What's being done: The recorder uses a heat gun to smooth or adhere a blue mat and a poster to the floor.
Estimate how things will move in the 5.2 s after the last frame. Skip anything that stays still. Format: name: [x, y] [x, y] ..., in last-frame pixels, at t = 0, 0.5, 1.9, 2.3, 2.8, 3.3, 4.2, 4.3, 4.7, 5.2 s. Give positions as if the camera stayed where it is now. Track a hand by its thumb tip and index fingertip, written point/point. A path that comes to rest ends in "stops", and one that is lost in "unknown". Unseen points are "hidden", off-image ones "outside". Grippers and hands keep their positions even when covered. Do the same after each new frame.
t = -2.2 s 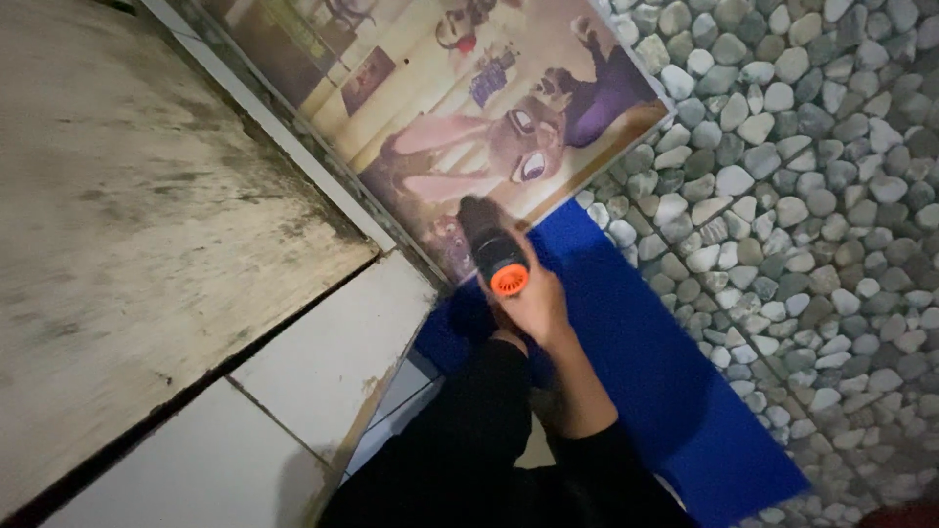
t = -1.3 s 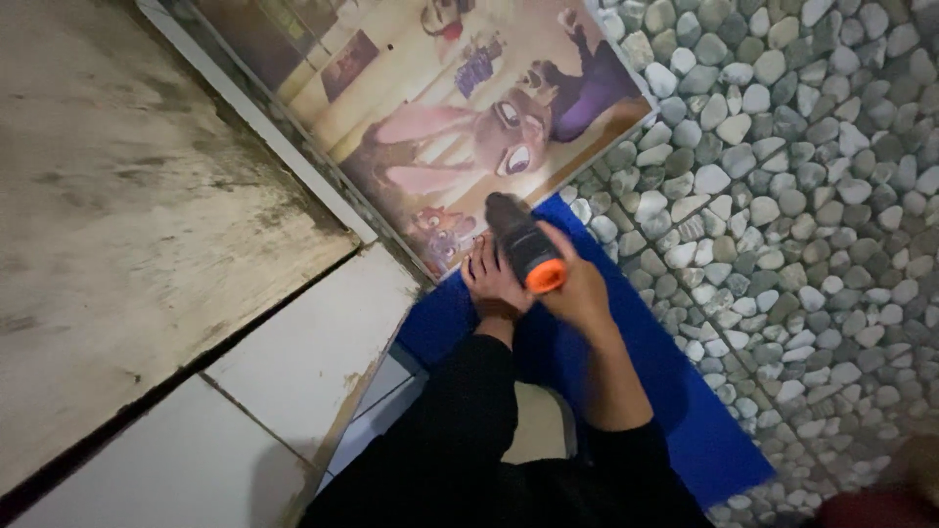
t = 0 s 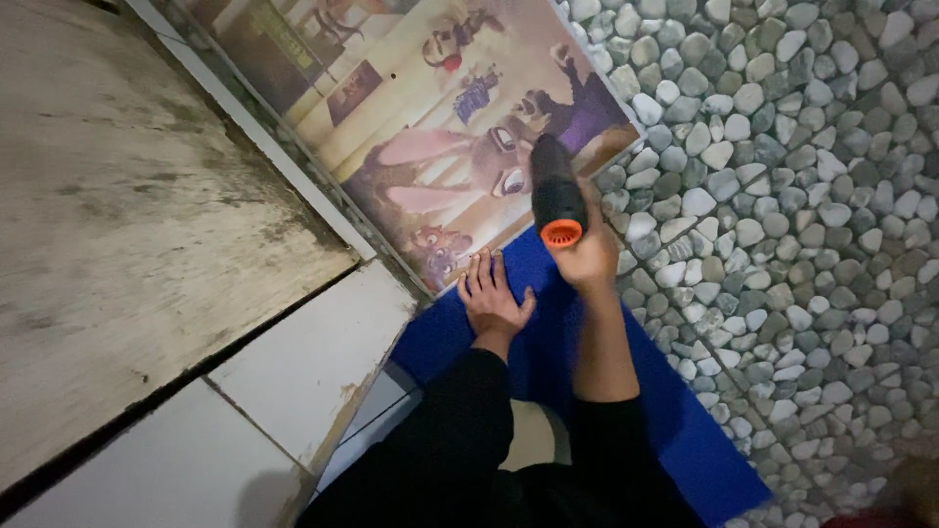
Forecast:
black and orange heat gun: [556, 192] [563, 194] [442, 239] [450, 217] [467, 210] [502, 205] [554, 172] [538, 176] [550, 163] [557, 139]
right hand: [549, 228]/[590, 179] [548, 240]/[562, 210] [447, 277]/[452, 218] [453, 261]/[464, 199] [476, 241]/[489, 178] [502, 248]/[516, 196] [543, 209]/[556, 195] [539, 215]/[573, 163] [553, 210]/[575, 149] [551, 183]/[585, 124]

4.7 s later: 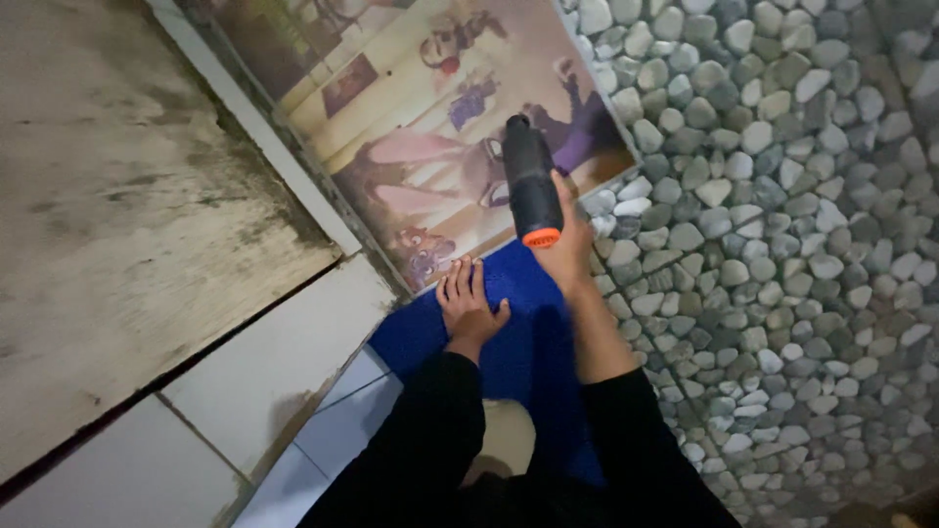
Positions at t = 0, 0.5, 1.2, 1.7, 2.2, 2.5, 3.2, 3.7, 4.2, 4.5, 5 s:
black and orange heat gun: [531, 183] [541, 161] [553, 161] [575, 157] [549, 141] [528, 167] [478, 166] [430, 152] [410, 163] [405, 147] [392, 150]
left hand: [504, 300]/[476, 261] [512, 297]/[483, 260] [520, 289]/[490, 256] [523, 286]/[489, 253] [504, 178]/[454, 155] [504, 180]/[457, 157] [482, 201]/[466, 179] [493, 197]/[458, 186] [506, 217]/[479, 201] [501, 207]/[466, 193] [514, 217]/[481, 195]
right hand: [529, 229]/[558, 173] [531, 202]/[569, 151] [544, 193]/[574, 151] [564, 198]/[599, 144] [547, 182]/[575, 131] [527, 210]/[544, 156] [488, 202]/[490, 149] [439, 190]/[444, 127] [435, 192]/[422, 140] [427, 172]/[411, 122] [414, 181]/[402, 123]

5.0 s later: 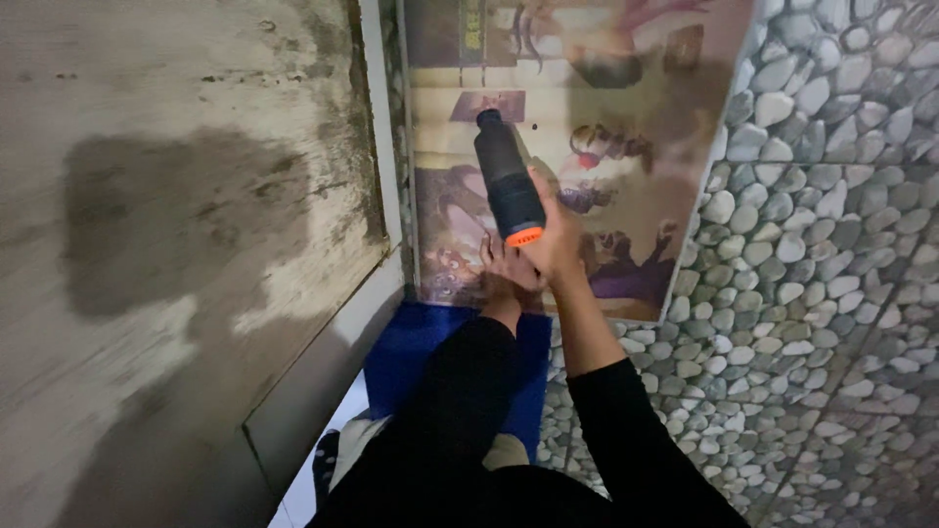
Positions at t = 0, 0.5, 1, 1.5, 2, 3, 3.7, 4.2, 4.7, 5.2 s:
black and orange heat gun: [508, 180] [503, 187] [531, 186] [547, 201] [578, 253] [647, 310] [636, 299] [609, 251] [586, 254] [545, 280]
left hand: [549, 270]/[532, 229] [540, 253]/[531, 228] [559, 268]/[536, 246] [541, 248]/[533, 220] [559, 274]/[538, 237] [586, 292]/[543, 265] [596, 310]/[560, 277] stops
right hand: [508, 222]/[535, 166] [505, 232]/[529, 173] [531, 225]/[552, 167] [568, 231]/[572, 175] [596, 278]/[592, 225] [660, 329]/[668, 290] [655, 317]/[659, 275] [625, 281]/[630, 238] [604, 275]/[599, 233] [572, 302]/[550, 258]

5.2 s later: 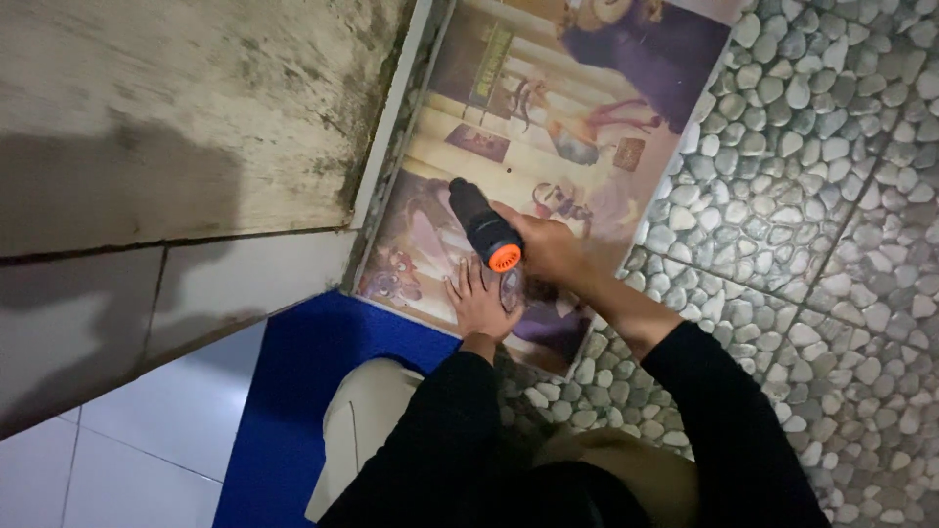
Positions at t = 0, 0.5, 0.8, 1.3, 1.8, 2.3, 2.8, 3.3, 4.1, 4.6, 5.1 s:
black and orange heat gun: [484, 226] [503, 212] [518, 221] [559, 256] [598, 308] [629, 339] [678, 339] [704, 339] [698, 384] [695, 394] [703, 409]
left hand: [521, 304]/[491, 261] [525, 304]/[495, 258] [533, 300]/[486, 253] [525, 279]/[471, 245] [512, 283]/[500, 251] [571, 355]/[564, 311] [600, 380]/[604, 311] [573, 320]/[602, 275] [599, 355]/[606, 279] [588, 359]/[635, 311] [583, 360]/[628, 319]
right hand: [503, 258]/[496, 202] [514, 247]/[517, 189] [526, 257]/[538, 198] [561, 294]/[583, 241] [586, 341]/[621, 295] [614, 372]/[657, 332] [660, 367]/[713, 338] [675, 367]/[735, 342] [681, 414]/[736, 379] [677, 422]/[731, 394] [675, 430]/[729, 411]

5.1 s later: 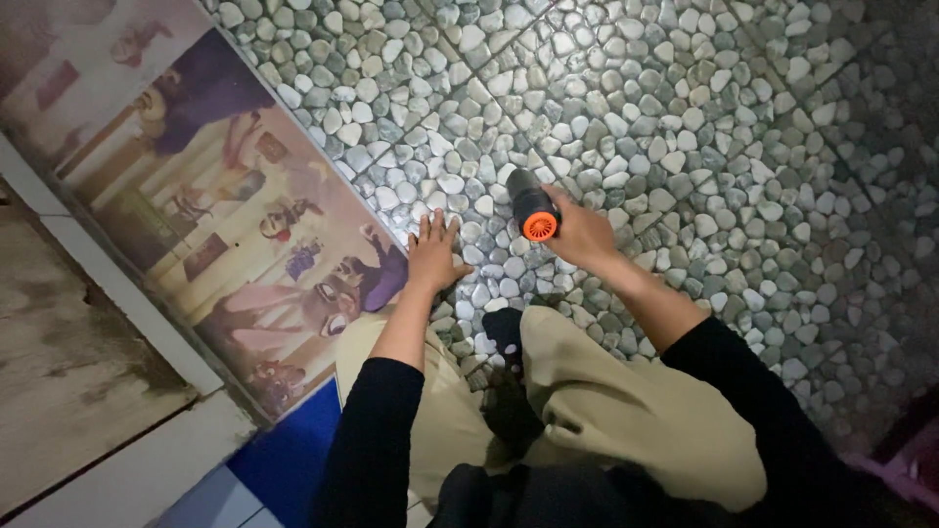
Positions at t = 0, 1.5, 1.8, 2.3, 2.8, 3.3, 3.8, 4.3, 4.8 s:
black and orange heat gun: [533, 205] [472, 179] [444, 170] [411, 163] [463, 147] [524, 174] [566, 200] [576, 192] [537, 160]
left hand: [470, 272]/[455, 217] [475, 255]/[444, 206] [472, 244]/[439, 198] [469, 237]/[435, 200] [468, 239]/[439, 199] [468, 246]/[448, 206] [472, 258]/[455, 214] [469, 262]/[454, 210] [470, 229]/[436, 190]
right hand: [539, 237]/[544, 186] [477, 211]/[484, 160] [452, 203]/[453, 148] [442, 194]/[416, 137] [477, 179]/[474, 123] [528, 204]/[539, 152] [565, 232]/[588, 180] [570, 224]/[597, 171] [533, 198]/[553, 141]

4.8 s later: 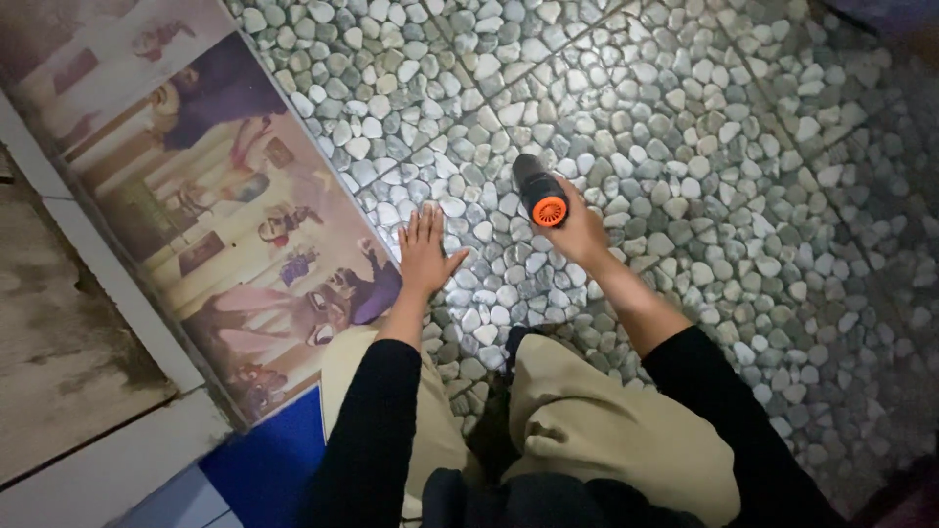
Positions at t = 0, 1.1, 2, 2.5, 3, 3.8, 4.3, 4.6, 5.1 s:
black and orange heat gun: [540, 191] [468, 121] [364, 128] [350, 126] [352, 100] [377, 83] [380, 95] [357, 89] [383, 99]
left hand: [467, 250]/[437, 208] [467, 247]/[437, 209] [467, 243]/[438, 206] [465, 231]/[443, 204] [469, 234]/[445, 201] [468, 216]/[439, 187] [403, 160]/[347, 149] [385, 145]/[325, 129] [380, 137]/[326, 128]
right hand: [532, 228]/[558, 174] [471, 161]/[488, 100] [393, 136]/[358, 101] [381, 145]/[345, 106] [386, 125]/[352, 73] [418, 106]/[377, 49] [420, 100]/[368, 70] [391, 108]/[350, 58] [420, 119]/[378, 71]

